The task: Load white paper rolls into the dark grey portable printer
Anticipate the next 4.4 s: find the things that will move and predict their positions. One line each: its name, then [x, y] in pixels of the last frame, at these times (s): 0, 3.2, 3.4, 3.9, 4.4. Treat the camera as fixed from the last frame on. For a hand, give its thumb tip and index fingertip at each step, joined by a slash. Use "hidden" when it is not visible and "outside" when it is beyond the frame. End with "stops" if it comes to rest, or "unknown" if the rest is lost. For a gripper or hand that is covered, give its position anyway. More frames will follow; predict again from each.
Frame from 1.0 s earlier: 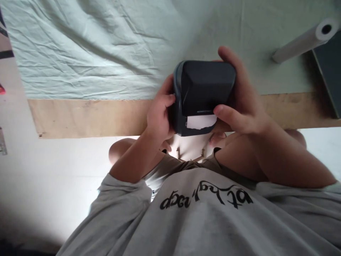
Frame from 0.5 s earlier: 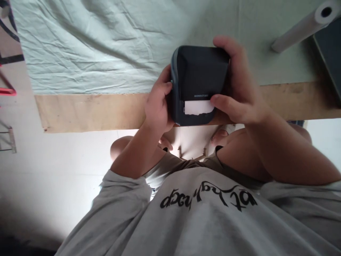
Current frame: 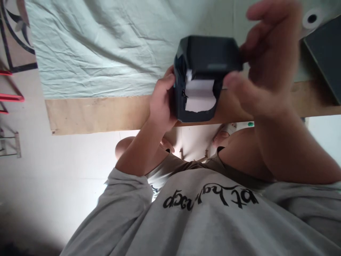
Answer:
thin white paper roll with wide core: [200, 90] hidden [250, 32] stops
thick white paper roll with narrow core: [308, 21] [227, 52] [212, 57] [201, 78] hidden
left hand: [174, 75]/[188, 69] [189, 80]/[190, 59] [190, 77]/[188, 60] [196, 94]/[188, 60] [197, 103]/[183, 59]
right hand: [224, 80]/[246, 14] [226, 83]/[229, 61] [215, 78]/[214, 64] [207, 111]/[209, 102] [266, 58]/[281, 9]

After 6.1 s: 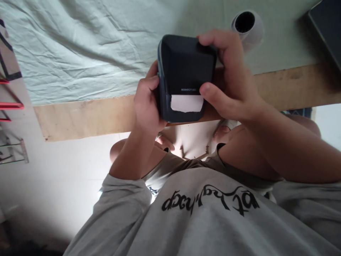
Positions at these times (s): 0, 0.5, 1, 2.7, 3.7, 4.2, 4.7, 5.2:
dark grey portable printer: [186, 78] [185, 74] [190, 68] [193, 70] [193, 72] [191, 71] [190, 72] [186, 72]
thin white paper roll with wide core: [246, 31] [246, 31] [246, 31] [246, 31] [239, 40] [236, 39] [218, 40] [193, 42]
thick white paper roll with narrow core: hidden hidden [192, 76] outside stops
left hand: [159, 72]/[171, 60] [156, 67]/[170, 55] [168, 72]/[178, 60] [170, 74]/[183, 65] [171, 75]/[182, 62] [171, 74]/[182, 63] [175, 74]/[180, 62] [175, 77]/[179, 64]

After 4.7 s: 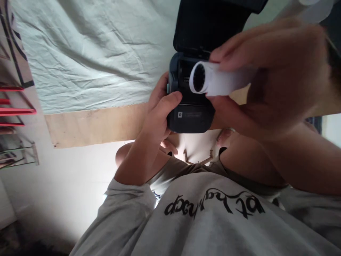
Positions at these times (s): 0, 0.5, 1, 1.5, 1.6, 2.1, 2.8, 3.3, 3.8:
dark grey portable printer: [194, 85] [190, 86] [192, 83] [192, 84] [194, 84] [193, 93] [189, 89] [188, 88] [201, 81]
thin white paper roll with wide core: [227, 59] [209, 67] [193, 93] [196, 96] [196, 96] hidden hidden hidden [201, 91]
left hand: [179, 88]/[184, 75] [179, 91]/[182, 77] [177, 93]/[176, 61] [188, 118]/[170, 61] [188, 115]/[170, 61] [185, 90]/[184, 77] [164, 81]/[175, 80] [162, 83]/[167, 93] [181, 89]/[189, 74]

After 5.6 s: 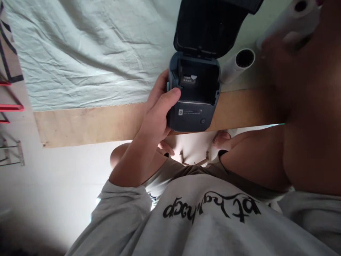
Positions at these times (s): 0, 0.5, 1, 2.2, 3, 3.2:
dark grey portable printer: [195, 82] [195, 82] [194, 85] [195, 93] [193, 87] [190, 88]
thick white paper roll with narrow core: [285, 24] [284, 39] [215, 84] hidden hidden hidden
left hand: [178, 84]/[182, 69] [177, 84]/[181, 70] [181, 89]/[184, 73] [192, 117]/[174, 58] [163, 79]/[178, 72] [160, 83]/[172, 85]
right hand: [271, 49]/[299, 3] [263, 60]/[280, 28] [217, 102]/[218, 62] unknown

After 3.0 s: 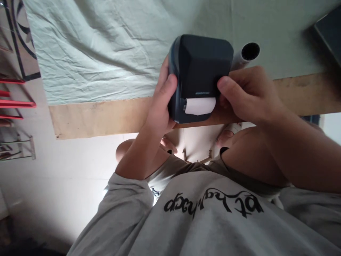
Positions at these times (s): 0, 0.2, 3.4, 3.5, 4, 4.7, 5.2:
thin white paper roll with wide core: [245, 57] [245, 57] [245, 57] [245, 57] [240, 69] [210, 66] [197, 89]
left hand: [171, 70]/[185, 64] [168, 75]/[179, 76] [182, 75]/[193, 72] [184, 76]/[194, 72] [182, 77]/[192, 71] [188, 83]/[188, 66] [194, 99]/[182, 52]
right hand: [218, 82]/[226, 101] [218, 83]/[224, 100] [252, 74]/[264, 29] [236, 80]/[245, 41] [228, 86]/[231, 60] [205, 86]/[213, 66] [211, 109]/[214, 98]

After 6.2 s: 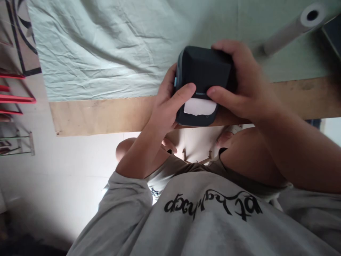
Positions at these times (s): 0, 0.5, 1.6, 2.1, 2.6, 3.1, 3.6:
dark grey portable printer: [202, 85] [204, 86] [209, 79] [211, 79] [204, 73] stops
thin white paper roll with wide core: hidden hidden [210, 88] [212, 93] [314, 25] [246, 59] [248, 56]
thick white paper roll with narrow core: [290, 31] [290, 31] [290, 31] [290, 31] [290, 31] [290, 31] [295, 24]
left hand: [192, 80]/[193, 67] [178, 71]/[193, 69] [192, 82]/[200, 60] [192, 83]/[203, 61] [188, 74]/[195, 62] [188, 78]/[193, 65] [187, 78]/[193, 61]
right hand: [210, 96]/[212, 48] [222, 94]/[217, 47] [257, 53]/[249, 49] [212, 98]/[212, 72] [277, 46]/[275, 30] [234, 79]/[247, 43] [279, 48]/[294, 7]

